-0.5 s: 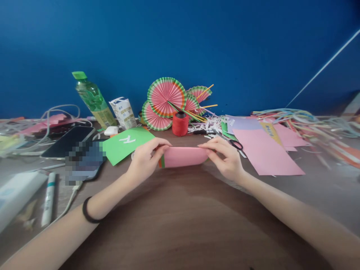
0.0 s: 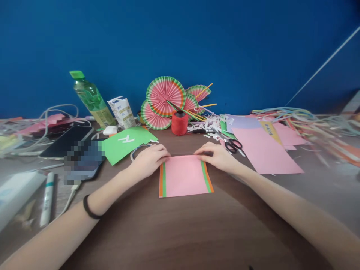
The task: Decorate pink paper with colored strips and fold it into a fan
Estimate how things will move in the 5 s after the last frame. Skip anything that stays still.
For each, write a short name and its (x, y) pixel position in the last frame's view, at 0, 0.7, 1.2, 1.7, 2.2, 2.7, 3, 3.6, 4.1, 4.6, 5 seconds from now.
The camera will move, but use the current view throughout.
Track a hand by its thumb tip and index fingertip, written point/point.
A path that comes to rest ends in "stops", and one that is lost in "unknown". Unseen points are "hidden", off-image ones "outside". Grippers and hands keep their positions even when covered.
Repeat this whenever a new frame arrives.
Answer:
left hand: (168, 158)/(169, 160) (161, 159)/(167, 162) (162, 159)/(165, 162) (159, 160)/(164, 164) (164, 163)/(164, 166) (161, 169)/(164, 172) (165, 171)/(175, 163) (165, 171)/(173, 162) (165, 163)/(164, 164) (168, 163)/(167, 163) (170, 162)/(171, 161)
right hand: (198, 157)/(195, 157) (203, 156)/(196, 159) (203, 157)/(198, 161) (203, 159)/(201, 163) (204, 162)/(200, 164) (203, 163)/(199, 164) (203, 167)/(197, 163) (201, 167)/(192, 160) (201, 162)/(196, 164) (194, 163)/(191, 163) (196, 161)/(194, 164)

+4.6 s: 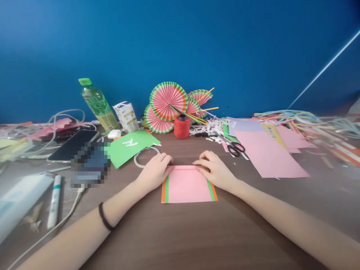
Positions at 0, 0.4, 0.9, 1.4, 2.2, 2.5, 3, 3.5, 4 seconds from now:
pink paper with green and orange edge strips: (187, 184) (191, 182) (188, 168) (185, 153) stops
left hand: (172, 165)/(171, 165) (174, 165)/(174, 164) (167, 161)/(171, 158) (170, 161)/(170, 162) (169, 160)/(172, 160) (169, 161)/(171, 164) (168, 163)/(172, 161) (170, 164)/(184, 162) (172, 166)/(179, 162)
right hand: (197, 166)/(194, 165) (200, 164)/(198, 167) (205, 154)/(201, 153) (202, 158)/(200, 161) (201, 160)/(203, 162) (201, 160)/(204, 162) (200, 161)/(200, 161) (202, 161)/(187, 163) (203, 162)/(193, 164)

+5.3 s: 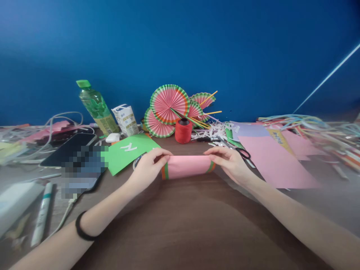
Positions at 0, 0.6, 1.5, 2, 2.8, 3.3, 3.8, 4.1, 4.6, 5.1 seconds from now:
pink paper with green and orange edge strips: (188, 166) (186, 178) (187, 176) (187, 176) (186, 178) (187, 178) (187, 178) (188, 182) stops
left hand: (168, 157)/(171, 159) (168, 164)/(171, 165) (165, 165)/(172, 165) (165, 165)/(171, 167) (166, 169)/(166, 172) (164, 175)/(177, 167) (167, 173)/(173, 170) (170, 171)/(168, 173) (171, 171)/(168, 173) (173, 169)/(171, 171)
right hand: (209, 157)/(205, 155) (201, 164)/(196, 165) (204, 162)/(198, 164) (207, 164)/(200, 167) (209, 168)/(203, 174) (211, 174)/(192, 167) (205, 170)/(198, 169) (210, 168)/(201, 172) (203, 172)/(206, 175) (202, 171)/(200, 172)

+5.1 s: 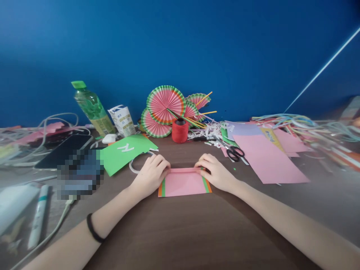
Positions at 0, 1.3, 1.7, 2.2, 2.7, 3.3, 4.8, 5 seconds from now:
pink paper with green and orange edge strips: (183, 181) (182, 162) (182, 162) (182, 163) (182, 163) (182, 163) (183, 172) (183, 175)
left hand: (170, 168)/(168, 170) (168, 167)/(169, 169) (168, 165)/(169, 168) (168, 167)/(170, 169) (168, 167)/(172, 169) (169, 170)/(183, 169) (167, 162)/(170, 163) (167, 167)/(169, 169)
right hand: (198, 169)/(196, 170) (198, 168)/(194, 165) (198, 165)/(194, 161) (198, 165)/(196, 163) (199, 166)/(196, 167) (202, 169)/(183, 171) (200, 161)/(195, 162) (199, 165)/(193, 166)

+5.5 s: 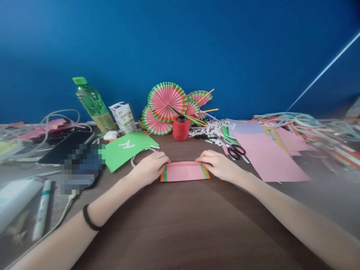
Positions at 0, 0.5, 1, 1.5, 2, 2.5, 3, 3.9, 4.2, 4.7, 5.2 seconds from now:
left hand: (164, 164)/(169, 166) (163, 165)/(167, 168) (162, 173)/(166, 175) (168, 176)/(179, 166) (167, 172)/(166, 175) (168, 169)/(167, 168) (169, 175)/(168, 172) (166, 173)/(166, 175) (170, 177)/(170, 174) (173, 173)/(176, 175) (169, 167)/(171, 169)
right hand: (204, 162)/(194, 163) (204, 163)/(199, 168) (210, 171)/(201, 173) (203, 174)/(190, 168) (202, 170)/(195, 167) (199, 168)/(193, 168) (200, 168)/(196, 170) (201, 172)/(196, 175) (197, 174)/(192, 175) (197, 173)/(192, 176) (198, 165)/(199, 169)

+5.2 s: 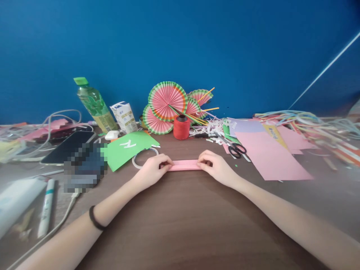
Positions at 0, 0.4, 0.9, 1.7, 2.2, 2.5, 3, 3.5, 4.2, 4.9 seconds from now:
left hand: (170, 166)/(172, 168) (170, 167)/(172, 170) (169, 168)/(173, 168) (169, 168)/(184, 169) (172, 171)/(172, 166) (170, 163)/(167, 165) (167, 159)/(170, 161) (169, 168)/(172, 163) (165, 164)/(171, 166) (164, 166)/(168, 168)
right hand: (198, 164)/(200, 168) (198, 164)/(198, 168) (198, 164)/(197, 166) (198, 165)/(188, 168) (199, 170)/(193, 166) (201, 164)/(196, 165) (203, 158)/(198, 160) (202, 160)/(198, 163) (204, 160)/(201, 165) (209, 162)/(201, 167)

